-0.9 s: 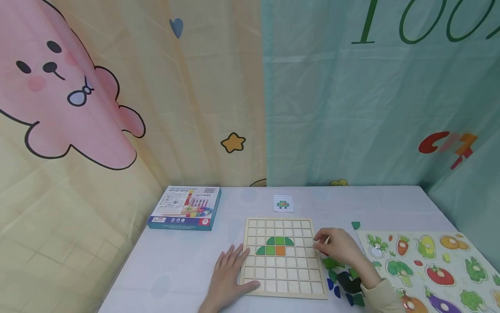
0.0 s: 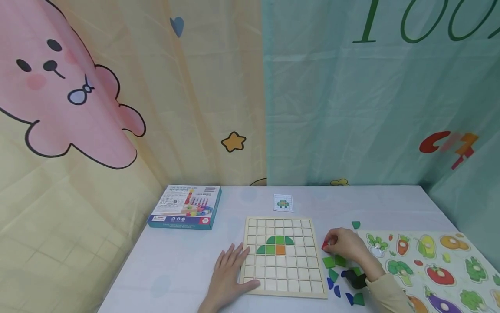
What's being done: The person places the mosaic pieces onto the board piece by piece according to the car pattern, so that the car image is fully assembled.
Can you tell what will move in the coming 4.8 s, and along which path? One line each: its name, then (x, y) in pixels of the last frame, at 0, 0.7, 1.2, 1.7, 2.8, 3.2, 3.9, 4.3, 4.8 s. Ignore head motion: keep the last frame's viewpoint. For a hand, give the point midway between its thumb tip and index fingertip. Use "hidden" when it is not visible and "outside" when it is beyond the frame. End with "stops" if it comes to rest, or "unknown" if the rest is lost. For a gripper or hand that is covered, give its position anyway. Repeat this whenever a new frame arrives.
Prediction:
red quarter-circle tile: (326, 246) (329, 241) (329, 241) (304, 246) (289, 250) stops
right hand: (324, 249) (324, 248) (323, 247) (302, 249) (289, 252) (289, 252) (292, 254) (320, 237) (354, 224)

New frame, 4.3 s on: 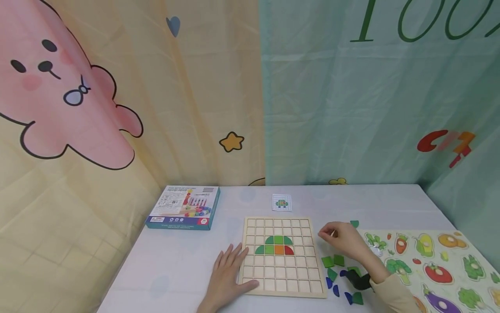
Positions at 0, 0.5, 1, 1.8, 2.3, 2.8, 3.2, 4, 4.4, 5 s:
dark green quarter-circle tile: (355, 223) (355, 223) (355, 225) (353, 225) (344, 219) (315, 233) (301, 244) (299, 250) stops
right hand: (319, 237) (353, 223) (357, 224) (356, 224) (343, 220) (316, 233) (301, 245) (298, 252) stops

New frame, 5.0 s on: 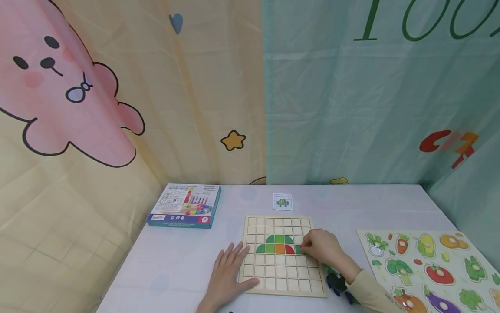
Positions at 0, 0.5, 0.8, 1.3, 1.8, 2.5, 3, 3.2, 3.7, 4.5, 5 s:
dark green quarter-circle tile: (332, 274) (332, 274) (332, 274) (332, 274) (331, 271) (332, 271) (333, 270) (334, 270) (334, 270) (330, 269) (289, 259)
right hand: (299, 253) (306, 249) (326, 247) (335, 272) (335, 276) (333, 277) (333, 276) (333, 277) (332, 276) (329, 273) (288, 261)

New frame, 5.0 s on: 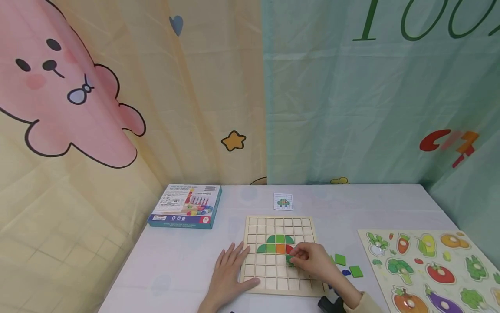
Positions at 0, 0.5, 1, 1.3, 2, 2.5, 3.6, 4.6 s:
dark green quarter-circle tile: (290, 259) (263, 258) stops
right hand: (289, 260) (263, 257) (260, 258) (260, 259) (261, 261) (271, 258) (325, 264) (328, 267)

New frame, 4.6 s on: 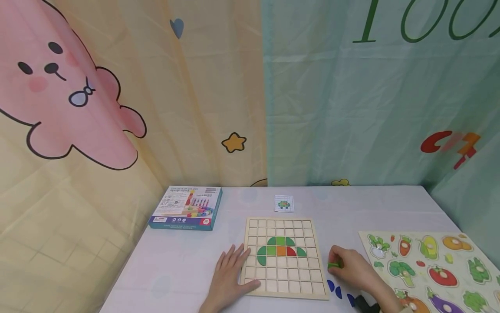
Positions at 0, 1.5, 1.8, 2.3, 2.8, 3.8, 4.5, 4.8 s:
light green square tile: (334, 264) (270, 260) (271, 260) (271, 261) (270, 261) hidden (271, 261) (271, 261)
right hand: (329, 269) (270, 262) (270, 260) (271, 260) (270, 262) (262, 263) (313, 251) (331, 255)

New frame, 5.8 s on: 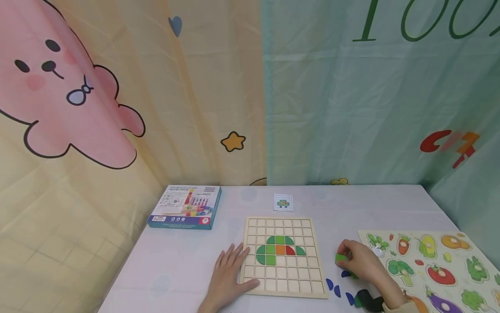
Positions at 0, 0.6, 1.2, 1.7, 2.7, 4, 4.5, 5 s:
light green square tile: (341, 258) (333, 252) (292, 257) (280, 259) stops
right hand: (337, 262) (329, 256) (292, 259) (280, 261) (280, 259) (329, 254) (352, 265) (354, 274)

